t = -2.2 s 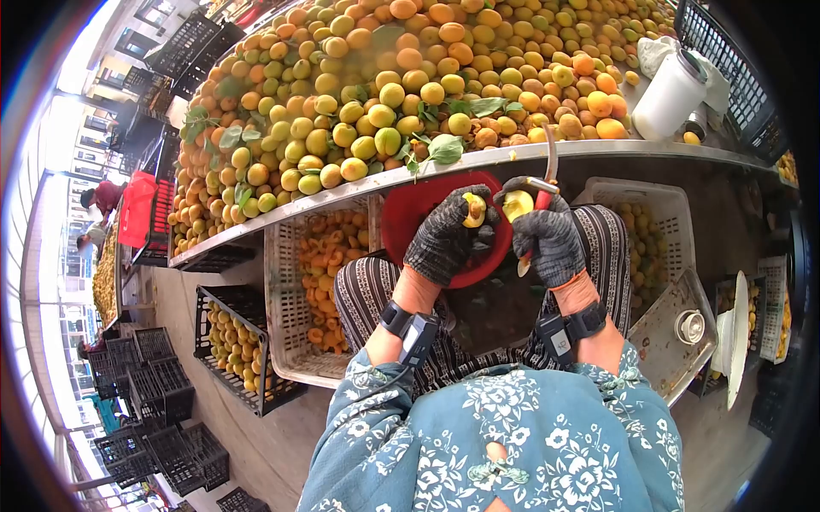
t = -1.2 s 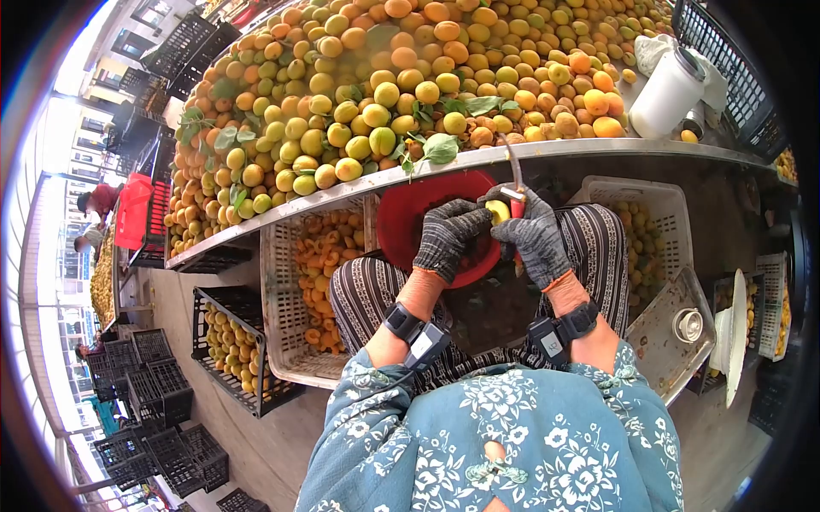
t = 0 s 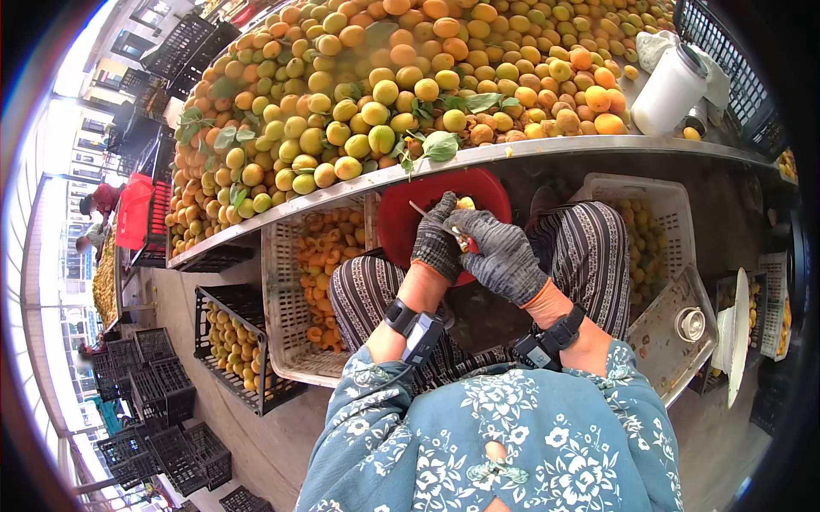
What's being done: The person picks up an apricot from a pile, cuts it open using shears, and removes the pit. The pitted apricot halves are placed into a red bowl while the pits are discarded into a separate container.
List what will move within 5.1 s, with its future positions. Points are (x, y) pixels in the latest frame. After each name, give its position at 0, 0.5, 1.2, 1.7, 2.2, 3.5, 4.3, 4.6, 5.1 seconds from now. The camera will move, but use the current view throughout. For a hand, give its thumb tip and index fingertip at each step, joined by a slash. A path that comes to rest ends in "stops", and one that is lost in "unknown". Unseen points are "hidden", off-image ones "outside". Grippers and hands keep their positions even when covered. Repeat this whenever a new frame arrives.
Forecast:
curved knife with red handle: (459, 238) (592, 169) (570, 180) (540, 188) (551, 175) (560, 183) (579, 178) (564, 178) (544, 185)
yellow-green apricot half: (461, 241) (487, 270) (486, 285) (485, 285) (490, 289) (492, 291) (497, 269) (493, 273) (495, 279)
yellow-green apricot half: (465, 205) (503, 230) (506, 246) (503, 248) (509, 252) (511, 256) (513, 235) (502, 235) (506, 253)
left hand: (450, 191)/(469, 202) (516, 243)/(522, 227) (522, 273)/(530, 235) (519, 271)/(526, 246) (523, 275)/(524, 254) (527, 284)/(527, 258) (523, 246)/(528, 225) (515, 248)/(522, 224) (517, 257)/(522, 242)
right hand: (467, 250)/(458, 221) (570, 166)/(560, 162) (536, 181)/(529, 177) (501, 196)/(501, 185) (526, 173)/(522, 179) (536, 176)/(537, 187) (553, 165)/(552, 176) (536, 169)/(538, 176) (524, 187)/(521, 181)

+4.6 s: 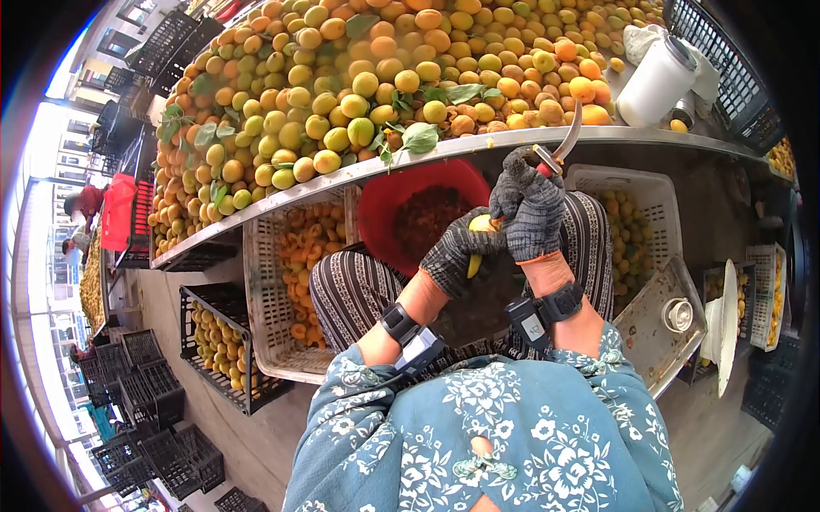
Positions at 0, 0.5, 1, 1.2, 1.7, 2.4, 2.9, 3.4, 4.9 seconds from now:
curved knife with red handle: (546, 168) (526, 175) (527, 178) (545, 174) (574, 163) (554, 168) (540, 189) (517, 213) (549, 184)
yellow-green apricot half: (474, 265) (476, 271) (479, 277) (479, 279) (463, 257) (467, 271) (465, 283) (462, 284) (469, 280)
yellow-green apricot half: (483, 227) (487, 245) (496, 253) (493, 240) (483, 226) (486, 235) (488, 247) (492, 257) (495, 249)
left hand: (497, 239)/(504, 214) (499, 249)/(504, 233) (500, 256)/(505, 231) (513, 262)/(514, 227) (471, 203)/(494, 200) (493, 235)/(503, 231) (501, 267)/(509, 242) (494, 292)/(510, 273) (501, 270)/(508, 255)
right hand: (516, 158)/(520, 166) (505, 177)/(502, 171) (498, 177)/(503, 176) (521, 169)/(519, 173) (556, 152)/(541, 159) (524, 166)/(515, 165) (499, 196)/(499, 186) (465, 235)/(470, 211) (509, 193)/(512, 184)

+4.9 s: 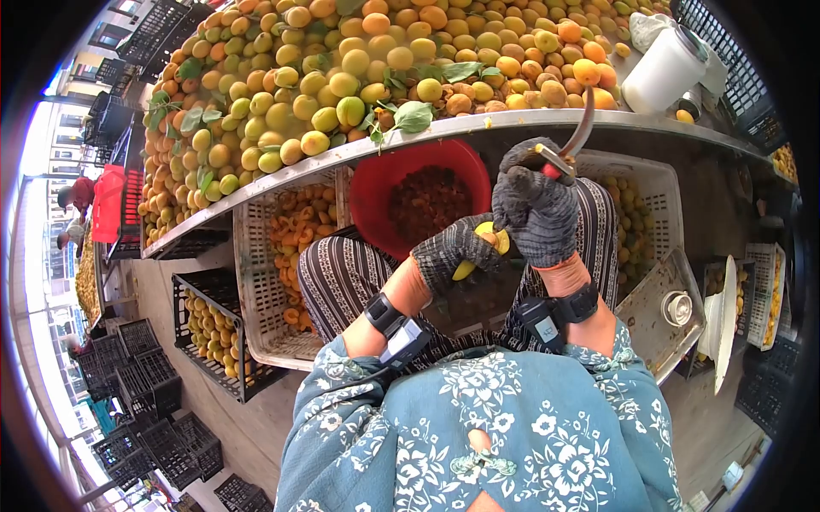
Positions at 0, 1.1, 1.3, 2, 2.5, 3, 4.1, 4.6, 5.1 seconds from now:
curved knife with red handle: (553, 169) (509, 193) (509, 183) (538, 163) (520, 171) (528, 166) (550, 161) (535, 156) (529, 154)
left hand: (498, 259)/(506, 243) (507, 251)/(510, 228) (509, 252)/(510, 228) (504, 256)/(504, 224) (508, 243)/(508, 220) (505, 247)/(511, 220) (517, 259)/(516, 221) (481, 205)/(495, 217) (479, 207)/(489, 233)
right hand: (509, 178)/(512, 168) (462, 203)/(469, 183) (464, 194)/(472, 177) (496, 162)/(502, 160) (480, 173)/(487, 162) (492, 167)/(495, 158) (528, 151)/(518, 157) (505, 153)/(503, 148) (485, 165)/(485, 155)

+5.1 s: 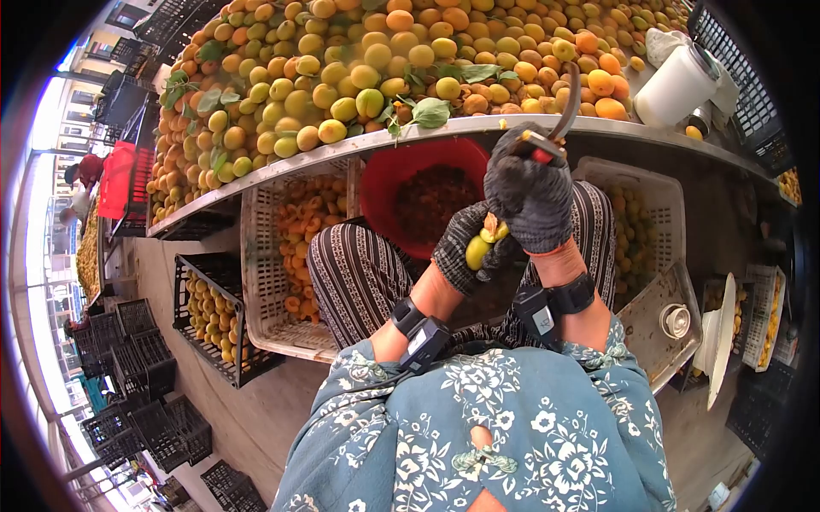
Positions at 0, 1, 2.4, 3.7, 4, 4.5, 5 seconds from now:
curved knife with red handle: (543, 154) (455, 193) (482, 180) (470, 189) (481, 179) (514, 131) (546, 130)
yellow-green apricot half: (477, 252) hidden (436, 223) hidden hidden hidden hidden
yellow-green apricot half: (493, 230) hidden (445, 201) hidden hidden hidden hidden
left hand: (491, 203)/(499, 229) (459, 198)/(460, 191) (426, 178)/(450, 189) (264, 126)/(267, 127) (259, 102)/(262, 105) (320, 44)/(322, 42) (415, 24)/(382, 15)
right hand: (501, 161)/(502, 152) (451, 209)/(456, 192) (456, 190)/(462, 192) (445, 205)/(453, 197) (458, 196)/(457, 178) (491, 137)/(482, 128) (526, 132)/(514, 129)

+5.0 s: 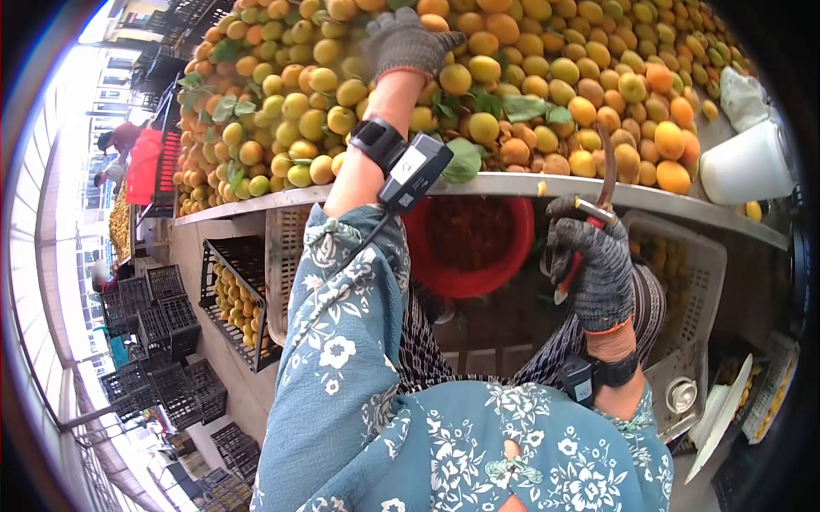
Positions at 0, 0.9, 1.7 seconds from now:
curved knife with red handle: (592, 224) (514, 210) (334, 126)
whole orange apricot: hidden (373, 186) (391, 219)
left hand: (452, 34)/(411, 19) (357, 158)/(363, 154) (402, 181)/(409, 146)
right hand: (566, 225)/(554, 210) (493, 200)/(492, 190) (306, 118)/(312, 113)

